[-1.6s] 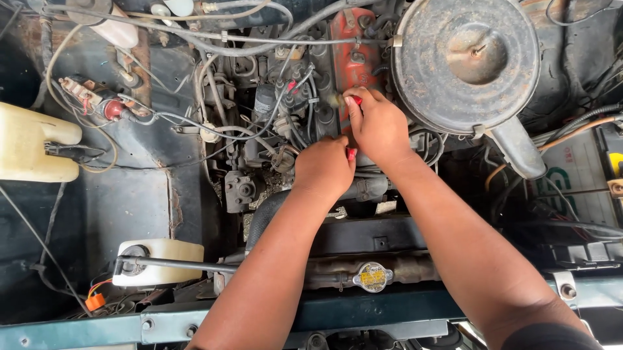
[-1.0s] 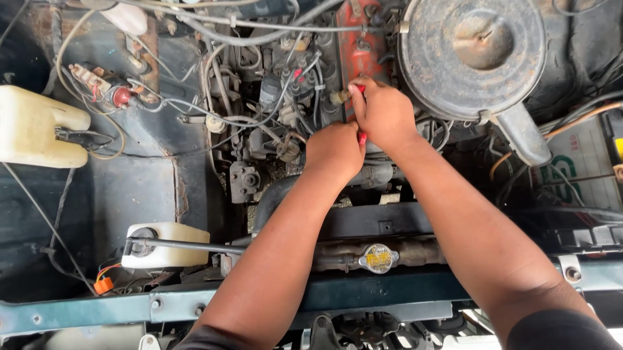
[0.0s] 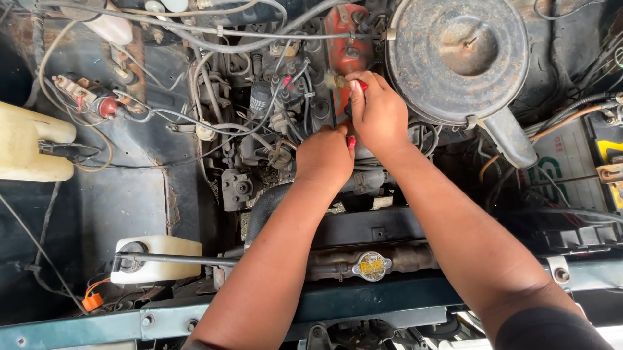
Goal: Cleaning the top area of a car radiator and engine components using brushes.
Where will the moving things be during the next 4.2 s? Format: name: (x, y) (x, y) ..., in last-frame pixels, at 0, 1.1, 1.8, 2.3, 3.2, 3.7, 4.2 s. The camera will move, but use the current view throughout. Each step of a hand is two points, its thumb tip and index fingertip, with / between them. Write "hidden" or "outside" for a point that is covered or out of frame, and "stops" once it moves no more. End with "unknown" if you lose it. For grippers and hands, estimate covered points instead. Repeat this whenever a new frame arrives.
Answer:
round brush with wooden handle and red tip: (348, 83) (347, 77) (342, 91) (334, 97) (335, 100) stops
flat brush with red handle and black bristles: (350, 143) (350, 145) (364, 150) (363, 155) stops
left hand: (354, 142)/(343, 140) (349, 145)/(340, 142) (363, 154)/(356, 161) (361, 158)/(352, 162) stops
right hand: (354, 84)/(349, 80) (360, 82)/(350, 74) (364, 82)/(346, 88) (348, 89)/(339, 95) (342, 97)/(339, 93) stops

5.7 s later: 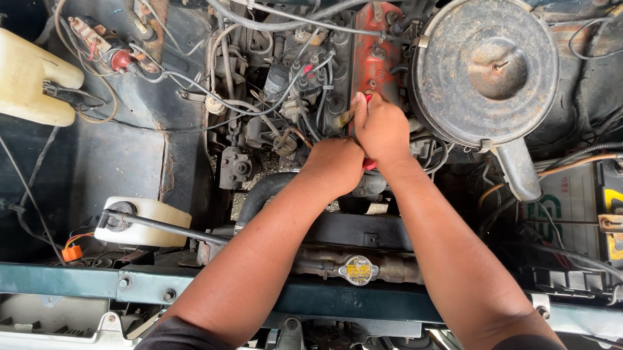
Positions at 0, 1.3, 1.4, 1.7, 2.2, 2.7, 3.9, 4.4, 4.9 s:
round brush with wooden handle and red tip: (349, 113) (349, 101) (351, 100) (351, 102) (352, 114) (365, 109) (397, 169) (399, 235) (397, 223)
flat brush with red handle and black bristles: (369, 165) (370, 165) (370, 166) (371, 164) (370, 161) (372, 152) (323, 239) (320, 239) (331, 248)
left hand: (362, 160)/(352, 163) (361, 164)/(350, 168) (359, 164)/(349, 168) (360, 161)/(349, 169) (365, 149)/(349, 165) (364, 146)/(352, 161) (335, 247)/(327, 237) (333, 249)/(325, 238) (349, 263)/(336, 248)
right hand: (360, 97)/(365, 98) (360, 95)/(357, 93) (357, 99)/(356, 98) (358, 96)/(358, 97) (359, 95)/(366, 100) (375, 89)/(385, 99) (408, 165)/(405, 172) (414, 245)/(401, 232) (400, 246)/(409, 226)

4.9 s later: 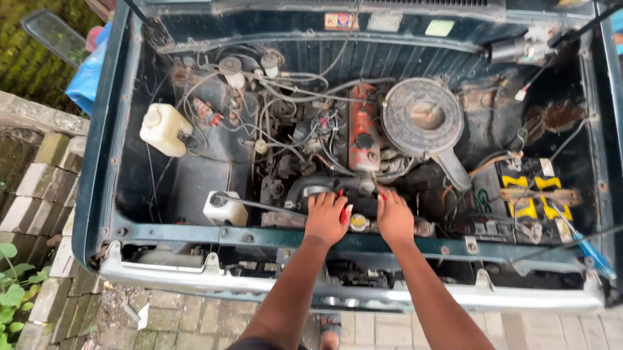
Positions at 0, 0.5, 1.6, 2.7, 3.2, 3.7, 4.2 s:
round brush with wooden handle and red tip: (376, 188) (370, 193) (374, 193) (375, 191) (381, 187) (364, 183) (357, 174)
flat brush with red handle and black bristles: (342, 201) (337, 198) (340, 198) (337, 193) (329, 193) (284, 190) (286, 190)
left hand: (351, 206)/(344, 203) (343, 203)/(337, 200) (345, 205)/(344, 201) (343, 200)/(340, 193) (332, 198)/(334, 192) (291, 195)/(288, 188) (293, 195)/(290, 189)
right hand: (378, 197)/(383, 191) (366, 200)/(374, 196) (374, 201)/(380, 200) (380, 198)/(379, 191) (387, 195)/(385, 187) (374, 180)/(366, 176) (360, 172)/(364, 181)

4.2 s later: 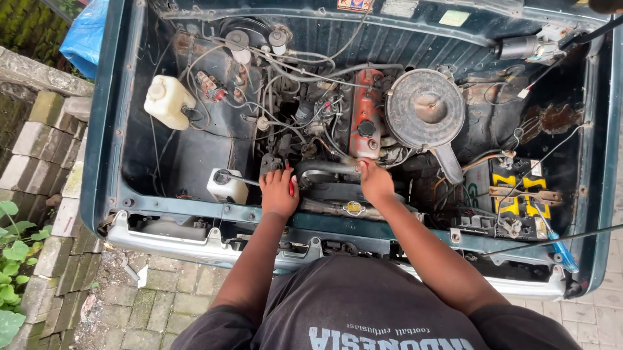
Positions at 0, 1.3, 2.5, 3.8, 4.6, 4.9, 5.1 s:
round brush with wooden handle and red tip: (357, 163) (408, 165) (276, 206) (316, 165) (353, 179) (399, 192) (408, 198)
left hand: (294, 178)/(292, 172) (295, 179)/(293, 172) (300, 212)/(297, 171) (292, 179)/(290, 172) stops
right hand: (360, 162)/(363, 170) (413, 168)/(412, 162) (297, 190)/(290, 177) (308, 151)/(307, 152) (360, 171)/(360, 176) (405, 180)/(407, 190) (409, 192)/(418, 202)

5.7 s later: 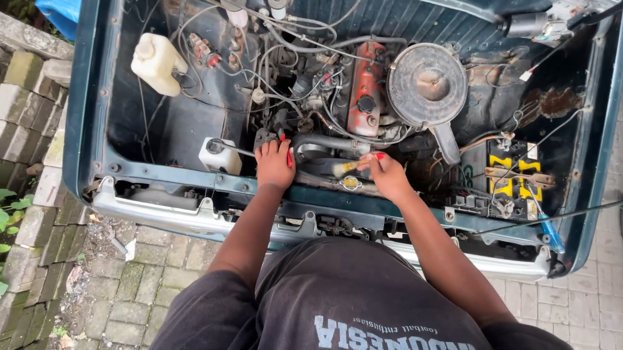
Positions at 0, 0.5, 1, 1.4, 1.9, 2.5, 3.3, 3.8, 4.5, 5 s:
round brush with wooden handle and red tip: (357, 163) (322, 151) (321, 157) (365, 164) (415, 169) (427, 178) (402, 202) (303, 183) (314, 189) (275, 181)
flat brush with red handle and black bristles: (284, 143) (283, 140) (282, 140) (284, 141) (283, 141) (284, 142) (278, 194) (268, 196) (207, 187) (206, 181)
left hand: (290, 149)/(287, 142) (290, 148)/(287, 142) (290, 148)/(287, 142) (290, 149)/(288, 142) (290, 148)/(288, 141) (290, 148)/(287, 142) (269, 196)/(281, 192) (269, 190)/(281, 188) (209, 178)/(223, 178) (200, 180)/(215, 174)
right hand: (361, 154)/(366, 167) (328, 147)/(328, 146) (326, 155)/(325, 154) (373, 155)/(368, 156) (416, 170)/(422, 179) (428, 177)/(432, 183) (418, 204)/(406, 197) (314, 188)/(303, 177) (321, 196)/(313, 186) (286, 191)/(276, 179)

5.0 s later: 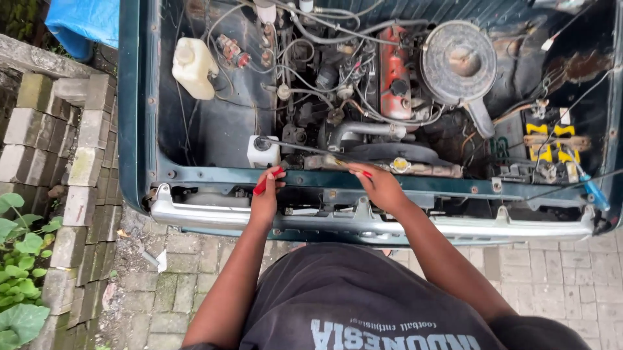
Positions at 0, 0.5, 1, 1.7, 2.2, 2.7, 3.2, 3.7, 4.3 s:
round brush with wooden handle and red tip: (348, 167) (376, 181) (439, 184) (465, 174) (457, 162) (415, 144) (375, 147) (373, 139) (423, 144)
flat brush with red handle and black bristles: (273, 176) (275, 174) (280, 172) (285, 171) (288, 167) (306, 133) (312, 132) stops
left hand: (268, 176)/(279, 169) (271, 178)/(281, 168) (275, 175)/(284, 164) (279, 173)/(286, 165) (286, 172)/(290, 161) (317, 146)/(317, 136) (325, 145)/(322, 138) stops
right hand: (360, 175)/(347, 166) (389, 191)/(375, 180) (456, 190)/(443, 184) (471, 180)/(461, 173) (460, 168)/(452, 162) (424, 142)/(414, 153) (384, 143)/(382, 150) (377, 133)/(385, 141) (429, 139)/(428, 150)

